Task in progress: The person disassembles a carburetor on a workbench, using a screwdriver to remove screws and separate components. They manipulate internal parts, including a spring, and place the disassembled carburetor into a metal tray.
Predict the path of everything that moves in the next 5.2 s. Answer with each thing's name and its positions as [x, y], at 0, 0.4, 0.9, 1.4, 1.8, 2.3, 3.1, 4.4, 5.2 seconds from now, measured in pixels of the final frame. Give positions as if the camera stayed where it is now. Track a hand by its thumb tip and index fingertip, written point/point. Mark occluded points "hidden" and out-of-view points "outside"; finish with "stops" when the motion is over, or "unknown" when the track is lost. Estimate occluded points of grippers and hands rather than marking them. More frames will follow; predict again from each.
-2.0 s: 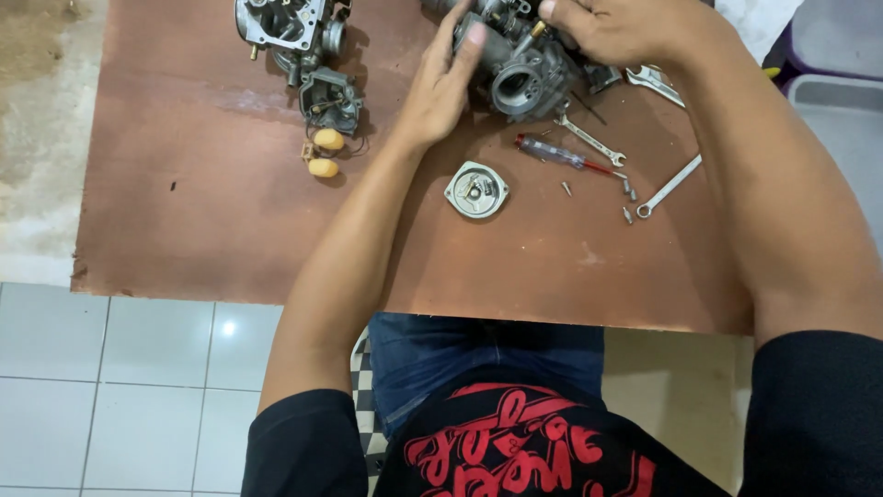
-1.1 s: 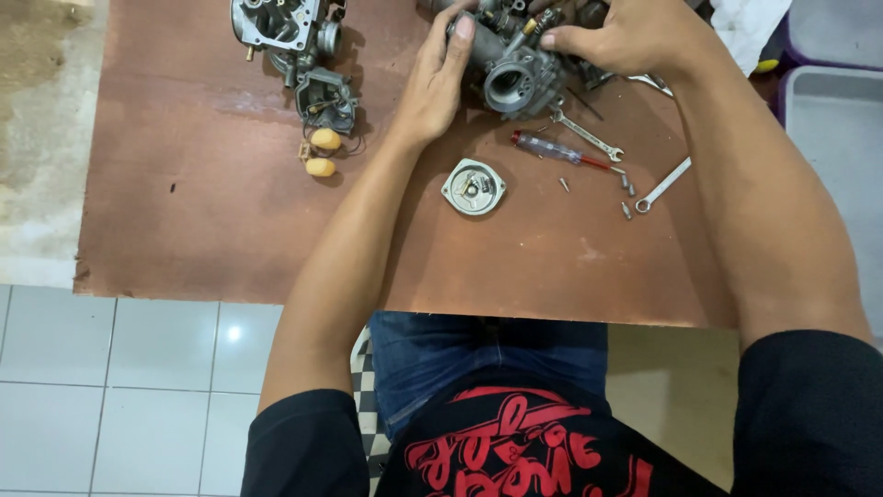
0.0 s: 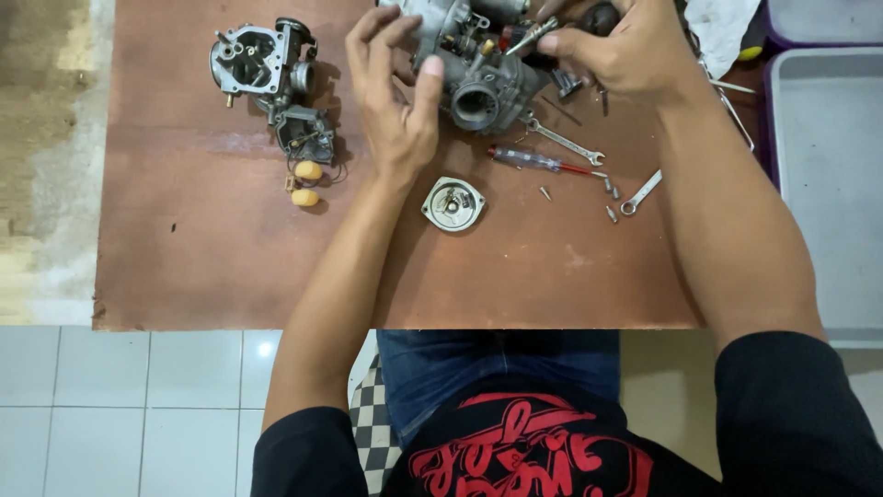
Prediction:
grey assembled carburetor: [483, 88] [491, 98] [500, 102] [494, 95] [494, 95] [494, 95] [494, 95] [485, 82] [476, 101]
dark-handled screwdriver: [597, 21] [567, 51] [561, 64] [560, 60] [582, 42] [549, 74] [546, 95] [581, 37] [562, 66]
metal adjustment screw: [531, 37] [499, 74] [493, 81] [491, 63] [512, 42] [497, 64] [490, 61] [514, 43] [500, 81]
small coil spring: [542, 29] [509, 65] [501, 74] [478, 58] [479, 58] [479, 60] [486, 56] hidden hidden
left hand: [434, 60]/[415, 16] [503, 88]/[483, 51] [494, 86]/[496, 61] [476, 71]/[473, 52] [477, 74]/[464, 55] [476, 63]/[463, 49] [475, 66]/[483, 59] [448, 62]/[435, 25] [454, 104]/[439, 59]
right hand: [548, 46]/[545, 20] [516, 80]/[515, 56] [506, 87]/[504, 71] [510, 81]/[506, 63] [535, 53]/[533, 29] [516, 78]/[524, 53] [498, 109]/[509, 93] [530, 48]/[524, 30] [516, 83]/[509, 67]

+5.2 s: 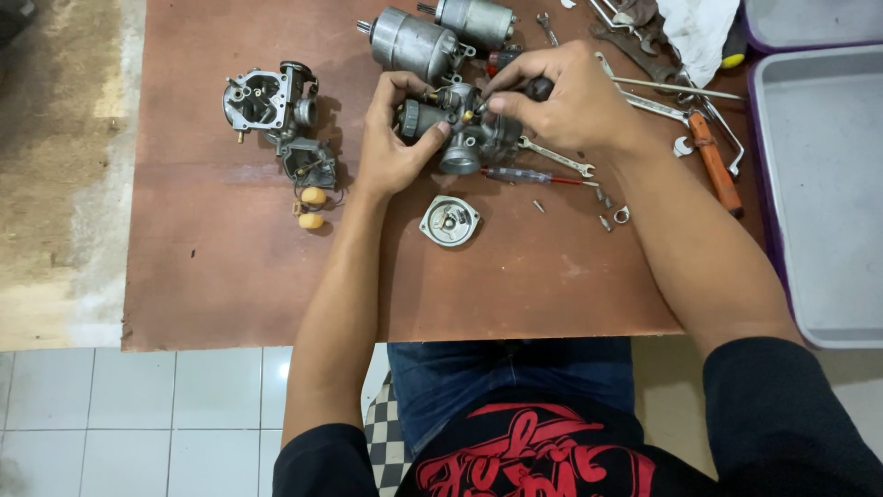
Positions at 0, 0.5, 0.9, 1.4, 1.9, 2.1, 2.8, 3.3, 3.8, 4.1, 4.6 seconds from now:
dark-handled screwdriver: [539, 90] [525, 103] [513, 111] [524, 84] [535, 54] [540, 42] [520, 71] [524, 59] [511, 53] [509, 20] [505, 13]
right hand: [497, 109]/[489, 94] [494, 122]/[475, 98] [485, 122]/[485, 114] [492, 114]/[490, 107] [477, 107]/[512, 122] [534, 59]/[512, 64] [547, 21]/[532, 25] [556, 5]/[538, 13] [505, 77]/[480, 25] [518, 44]/outside [512, 57]/outside

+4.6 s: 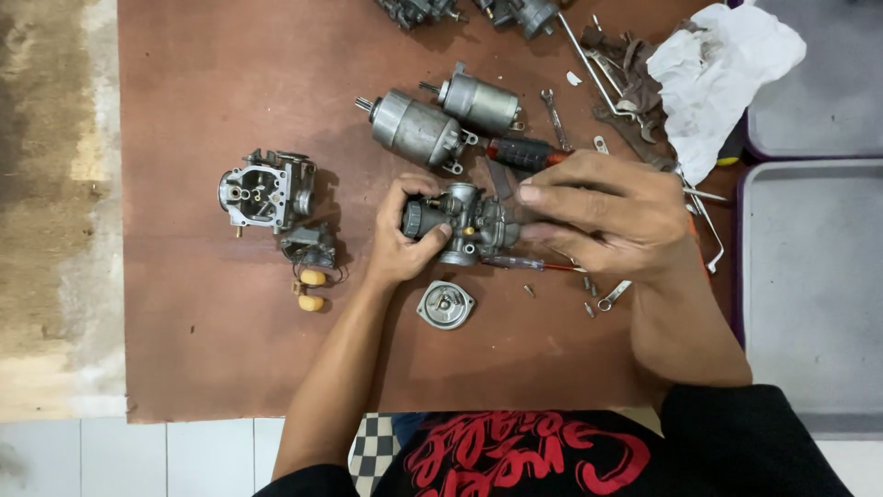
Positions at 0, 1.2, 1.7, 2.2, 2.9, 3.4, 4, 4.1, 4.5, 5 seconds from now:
dark-handled screwdriver: [521, 210] [536, 243] [538, 231] [538, 235] [541, 225] [544, 227] [539, 225] [543, 226] [539, 236] [537, 238]
right hand: [525, 241]/[526, 198] [524, 257]/[512, 225] [534, 248]/[524, 215] [539, 235]/[526, 201] [533, 242]/[528, 209] [536, 237]/[530, 197] [537, 243]/[530, 209] [534, 238]/[526, 203] [521, 241]/[515, 217] [531, 242]/[526, 215]

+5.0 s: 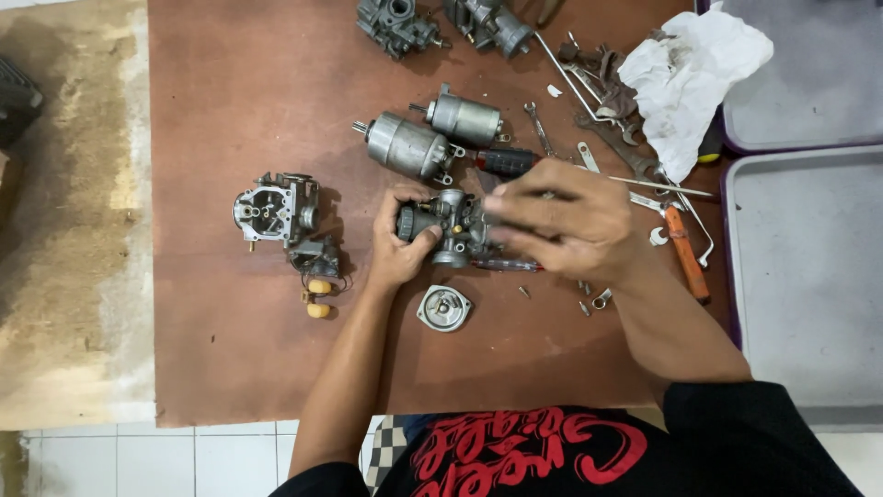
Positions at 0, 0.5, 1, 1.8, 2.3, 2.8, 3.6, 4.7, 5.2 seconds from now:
dark-handled screwdriver: [505, 222] [507, 210] [511, 203] [508, 207] [506, 209] [508, 215] [510, 215] [516, 223] [526, 200]
right hand: [502, 228]/[491, 201] [505, 217]/[491, 175] [502, 224]/[495, 190] [502, 218]/[496, 189] [502, 218]/[483, 185] [502, 226]/[485, 196] [501, 223]/[486, 185] [508, 235]/[494, 201] [523, 211]/[508, 173]

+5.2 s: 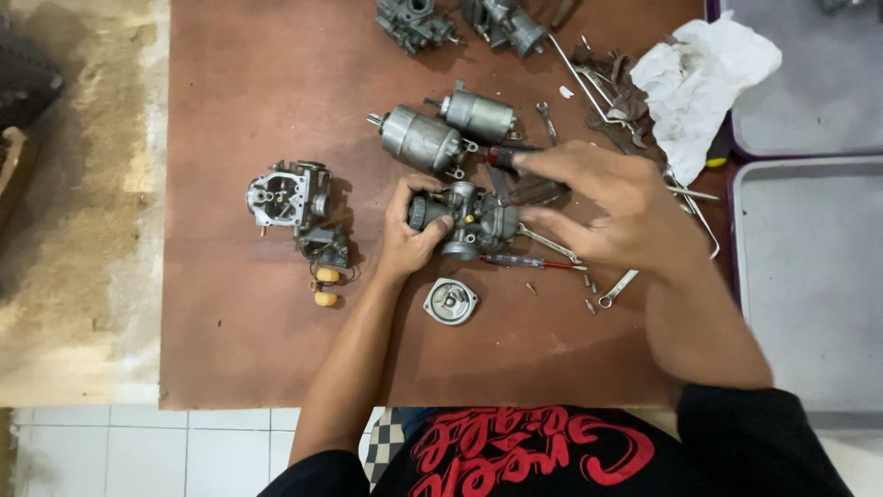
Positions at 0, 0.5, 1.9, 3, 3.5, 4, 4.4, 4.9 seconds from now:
dark-handled screwdriver: [535, 192] [505, 191] [530, 201] [492, 196] [502, 194] [504, 191] [510, 192] [518, 188]
right hand: [531, 204]/[519, 166] [539, 184]/[529, 181] [541, 199]/[543, 179] [534, 186]/[516, 174] [540, 180]/[528, 171] [536, 179]/[530, 177] [542, 187]/[537, 174] [539, 203]/[521, 172]

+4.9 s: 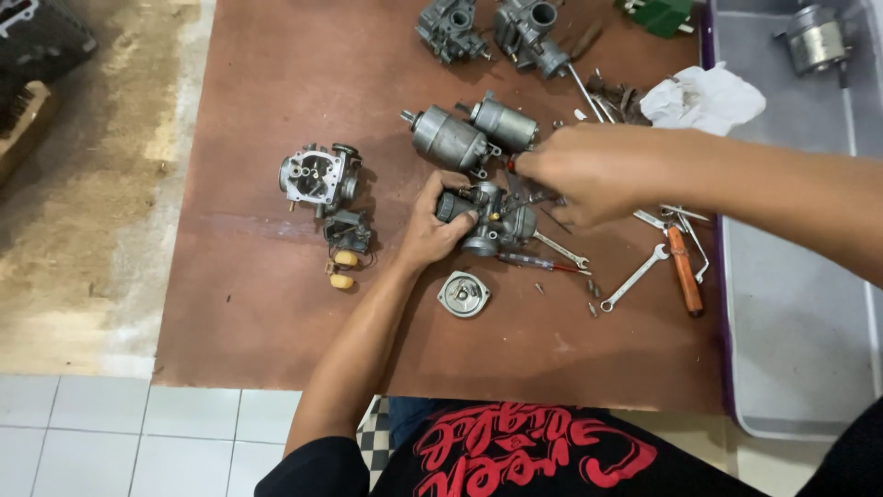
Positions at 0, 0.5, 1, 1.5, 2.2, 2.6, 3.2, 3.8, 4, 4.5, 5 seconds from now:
grey assembled carburetor: [486, 217] [484, 216] [485, 217] [485, 212] [493, 214] [495, 212] [519, 195] [640, 170] [644, 166] [638, 171] [580, 200]
dark-handled screwdriver: [546, 195] [539, 198] [549, 190] [596, 208] [590, 233] [564, 239] [564, 239] [564, 239] [564, 239] [564, 239] hidden
left hand: [475, 214]/[466, 188] [475, 212]/[465, 186] [475, 213]/[466, 187] [475, 210]/[466, 184] [462, 197]/[472, 181] [447, 194]/[472, 171] [425, 183]/[435, 141] [414, 171]/[436, 150] [411, 170]/[434, 150] [418, 168]/[438, 150] [476, 215]/[474, 166]
right hand: [563, 212]/[548, 183] [565, 199]/[567, 192] [547, 211]/[564, 194] [599, 219]/[605, 203] [592, 245]/[604, 232] [530, 263]/[542, 184] [511, 240]/[539, 170] [701, 192]/[624, 195] [706, 195]/[624, 198] [623, 232]/[677, 174] [572, 243]/[618, 187]

